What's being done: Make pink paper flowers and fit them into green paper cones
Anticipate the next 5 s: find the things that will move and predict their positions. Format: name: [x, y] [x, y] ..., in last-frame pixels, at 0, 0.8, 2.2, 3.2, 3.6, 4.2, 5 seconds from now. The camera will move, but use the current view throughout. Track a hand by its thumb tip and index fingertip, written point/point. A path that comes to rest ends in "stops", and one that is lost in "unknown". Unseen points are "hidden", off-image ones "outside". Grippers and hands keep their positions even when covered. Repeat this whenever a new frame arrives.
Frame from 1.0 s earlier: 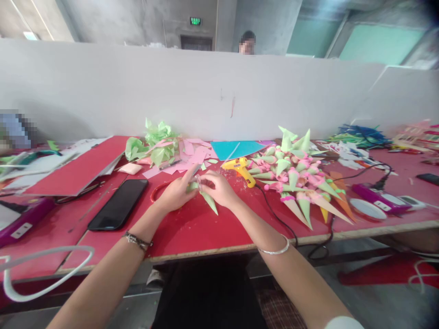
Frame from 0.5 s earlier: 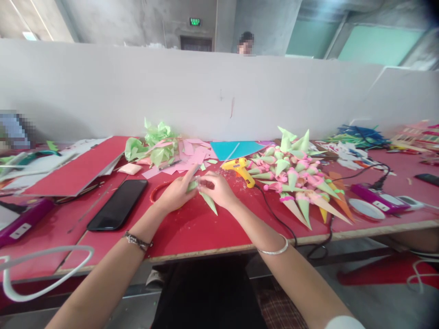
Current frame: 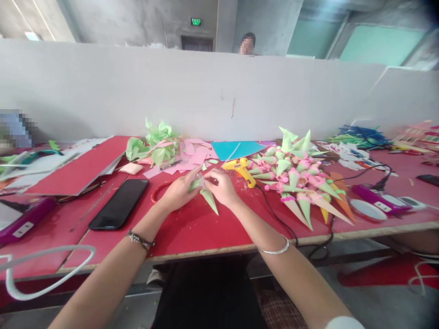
green paper cone with pink flower top: [209, 199] [209, 199] [209, 199] [209, 199] [210, 197] [201, 190] [194, 173]
folded light green paper piece: [195, 185] [194, 189] [184, 194] [173, 196] [168, 197] stops
left hand: [199, 187]/[203, 166] [203, 189]/[201, 179] [192, 173]/[190, 178] [189, 176]/[187, 178] [209, 192]/[196, 198] [205, 187]/[198, 189] [197, 183]/[198, 179]
right hand: [204, 181]/[202, 182] [203, 181]/[201, 179] [207, 176]/[202, 174] [209, 175]/[209, 179] [211, 182]/[206, 182] [206, 180]/[203, 178] [208, 172]/[208, 172]

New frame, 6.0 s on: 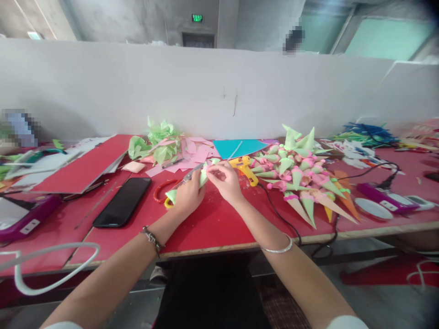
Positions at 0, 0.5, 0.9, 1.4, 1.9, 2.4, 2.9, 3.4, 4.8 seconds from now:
green paper cone with pink flower top: [203, 176] [202, 176] [203, 176] [208, 191] stops
folded light green paper piece: [171, 196] [171, 196] [171, 196] [167, 191] [163, 187] [160, 184] [161, 187] stops
left hand: [202, 185]/[200, 172] [202, 184]/[198, 170] [204, 185]/[200, 170] [196, 184]/[186, 173] [194, 182]/[189, 173] [191, 183]/[192, 183] [195, 178]/[195, 179] [200, 178]/[202, 183] [201, 179]/[204, 183]
right hand: [209, 173]/[206, 171] [208, 172]/[211, 167] [208, 172]/[209, 166] [209, 178]/[211, 182] [211, 174]/[215, 177] [211, 177]/[210, 180] [211, 176]/[209, 180] [203, 179]/[198, 176] [215, 168]/[211, 169]

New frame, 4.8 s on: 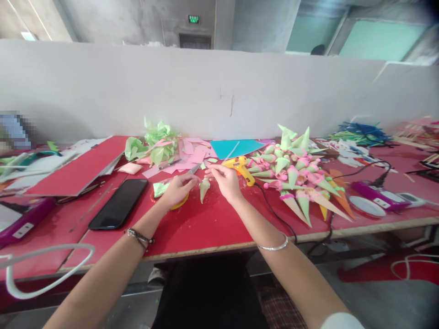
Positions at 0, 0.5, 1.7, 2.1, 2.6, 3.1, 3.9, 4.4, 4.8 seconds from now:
green paper cone with pink flower top: [204, 187] [204, 187] [204, 187] [204, 190] [203, 189] [198, 183] [199, 182] stops
left hand: [198, 180]/[201, 184] [197, 181]/[201, 185] [200, 182]/[198, 177] [208, 189]/[201, 189] [206, 188]/[200, 180] [205, 184]/[200, 175] [205, 185]/[202, 176] [205, 185]/[203, 174] [206, 185]/[201, 169]
right hand: [211, 169]/[207, 169] [207, 172]/[209, 176] [214, 173]/[211, 172] [210, 177]/[207, 176] [208, 171]/[208, 172] [205, 175]/[204, 175] [202, 178]/[202, 178] [200, 178]/[197, 172] [201, 176]/[198, 169]

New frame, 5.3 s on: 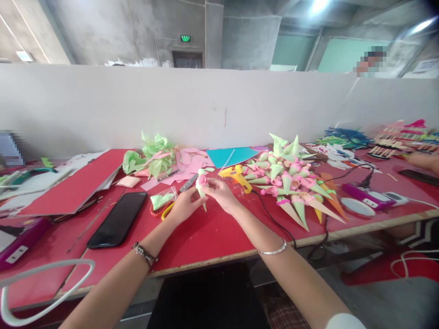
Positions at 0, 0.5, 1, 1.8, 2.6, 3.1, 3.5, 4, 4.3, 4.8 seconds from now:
green paper cone with pink flower top: [202, 187] [204, 185] [206, 188] [207, 200] [210, 205] [209, 206] [209, 205] [207, 199] stops
folded light green paper piece: [162, 200] [162, 200] [162, 200] [180, 193] [192, 196] [193, 198] [194, 196] [180, 192] [184, 193] [168, 205]
left hand: [208, 197]/[205, 193] [209, 201]/[204, 209] [194, 191]/[190, 200] [189, 196]/[183, 186] [198, 196]/[193, 184] [199, 198]/[195, 189] [201, 198]/[196, 188] [184, 194]/[176, 179] [187, 196]/[186, 181] [205, 199]/[202, 190]
right hand: [201, 187]/[199, 181] [206, 181]/[200, 181] [207, 179]/[202, 182] [201, 191]/[204, 191] [199, 192]/[194, 190] [196, 197]/[195, 195] [198, 191]/[197, 193] [209, 178]/[205, 185] [206, 182]/[209, 183] [208, 181]/[207, 179]

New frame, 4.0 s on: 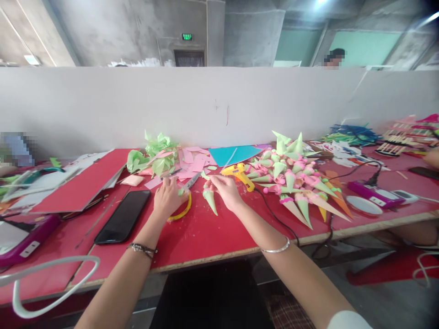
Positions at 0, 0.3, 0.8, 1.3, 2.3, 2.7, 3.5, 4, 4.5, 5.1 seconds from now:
green paper cone with pink flower top: [209, 196] [209, 196] [209, 196] [210, 199] [212, 201] [206, 196] [202, 186] stops
folded light green paper piece: [182, 191] [186, 192] [171, 204] stops
left hand: [186, 193]/[178, 178] [190, 194]/[188, 180] [207, 197]/[204, 188] [207, 198]/[205, 192] [211, 200]/[204, 190] [208, 194]/[202, 182] [206, 191]/[200, 178] [205, 191]/[201, 181] [203, 187]/[202, 184] [203, 188]/[202, 180]
right hand: [211, 177]/[207, 183] [208, 180]/[211, 182] [210, 179]/[209, 178] [209, 180]/[209, 178] [208, 186]/[206, 186] [207, 183]/[205, 182] stops

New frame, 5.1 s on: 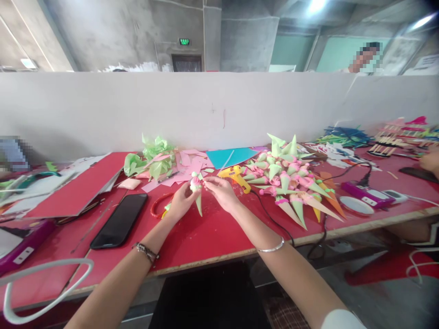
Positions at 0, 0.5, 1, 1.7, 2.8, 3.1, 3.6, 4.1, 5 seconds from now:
left hand: [200, 190]/[199, 183] [200, 191]/[198, 186] [201, 191]/[202, 183] [204, 195]/[203, 183] [201, 198]/[203, 182] [200, 197]/[201, 185] [202, 200]/[208, 193] [201, 201]/[204, 202] [200, 201]/[201, 203]
right hand: [204, 183]/[204, 180] [201, 187]/[200, 185] [201, 186]/[199, 186] [200, 187]/[197, 180] [195, 194]/[194, 182] [196, 193]/[198, 180] [193, 197]/[194, 191] [191, 204]/[189, 191] [190, 207]/[188, 189]

